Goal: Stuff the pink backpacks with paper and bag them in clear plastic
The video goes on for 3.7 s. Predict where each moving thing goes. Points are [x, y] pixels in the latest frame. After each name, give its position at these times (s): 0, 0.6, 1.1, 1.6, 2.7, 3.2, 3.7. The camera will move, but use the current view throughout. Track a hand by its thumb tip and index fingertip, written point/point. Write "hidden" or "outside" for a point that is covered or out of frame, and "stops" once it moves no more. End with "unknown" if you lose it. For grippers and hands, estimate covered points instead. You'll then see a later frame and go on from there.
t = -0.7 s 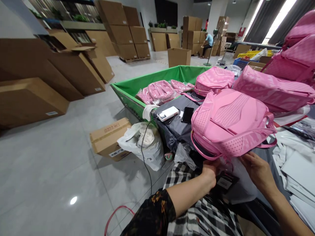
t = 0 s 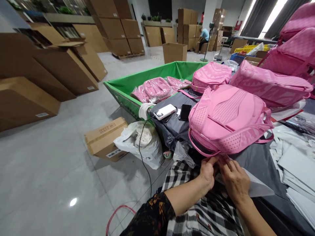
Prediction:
pink backpack: [227, 119] [228, 120] [229, 120] [228, 120] [212, 120] [214, 121] [227, 122]
white wrapping paper sheet: [253, 185] [256, 190] [260, 187] [252, 181] [229, 183] [229, 184] [234, 180]
left hand: [221, 157]/[219, 157] [223, 156]/[219, 159] [226, 159]/[229, 164] [221, 158]/[223, 155] [222, 160]/[216, 159] [221, 160]/[215, 158] [231, 161]/[225, 161]
right hand: [223, 163]/[220, 160] [224, 155]/[225, 156] [226, 161]/[223, 157] [227, 156]/[226, 158] outside outside [257, 176]/[257, 183]

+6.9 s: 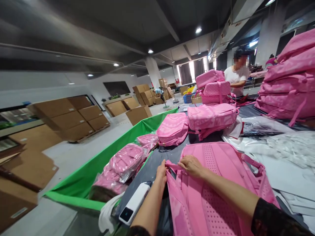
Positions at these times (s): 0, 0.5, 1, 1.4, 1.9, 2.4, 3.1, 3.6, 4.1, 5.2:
pink backpack: [217, 187] [211, 188] [220, 184] [220, 181] [219, 178] [216, 188] [215, 194] [208, 173] [212, 179] [220, 190]
left hand: [165, 152]/[166, 162] [160, 144]/[160, 148] [196, 141]/[192, 145] [206, 143]/[204, 136] [240, 155]/[241, 156] [273, 165]/[270, 135] [227, 205]/[232, 215] [195, 138]/[193, 143] unknown
right hand: [180, 162]/[179, 165] [180, 140]/[176, 140] outside [249, 149]/[256, 161] [238, 158]/[245, 159] [273, 152]/[277, 156] [212, 142]/[215, 137] [215, 149]/[214, 141] [215, 155]/[213, 147] [216, 154]/[216, 151]

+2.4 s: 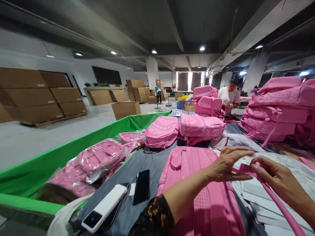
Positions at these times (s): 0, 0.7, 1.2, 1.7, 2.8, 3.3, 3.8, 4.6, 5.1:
pink backpack: [199, 193] [196, 201] [191, 181] [194, 187] [200, 199] [198, 194] [197, 192] [196, 192] [199, 200]
left hand: [248, 176]/[248, 150] [207, 211]/[210, 221] [184, 145]/[181, 149] unknown
right hand: [249, 164]/[251, 168] [200, 151]/[203, 147] [201, 157]/[201, 150] [200, 164]/[199, 156] [201, 163]/[200, 161] [207, 162]/[205, 157] [202, 157]/[201, 151] [194, 189]/[191, 184] outside

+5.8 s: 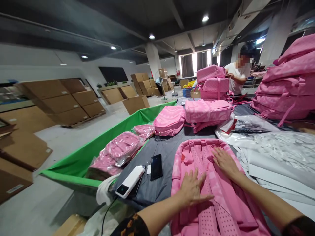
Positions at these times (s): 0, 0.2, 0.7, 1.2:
pink backpack: [209, 187] [207, 185] [207, 169] [206, 168]
left hand: [214, 197]/[206, 171] [214, 168]/[208, 153] stops
right hand: [212, 161]/[208, 154] [213, 162]/[209, 158] [232, 140]/[234, 142] [244, 129]/[249, 134]

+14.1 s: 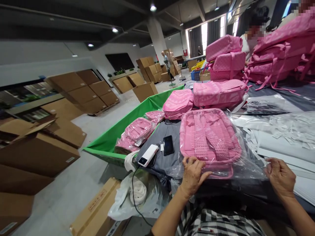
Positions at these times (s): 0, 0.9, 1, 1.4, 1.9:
pink backpack: [208, 139] [206, 140] [201, 139] stops
clear plastic bag: [217, 149] [216, 146] [210, 141] [211, 143] [213, 144]
left hand: [211, 171]/[205, 166] [208, 156]/[202, 163] [208, 157]/[202, 163] [211, 158]/[201, 162] [211, 157]/[201, 162]
right hand: [270, 157]/[265, 160] outside outside outside outside

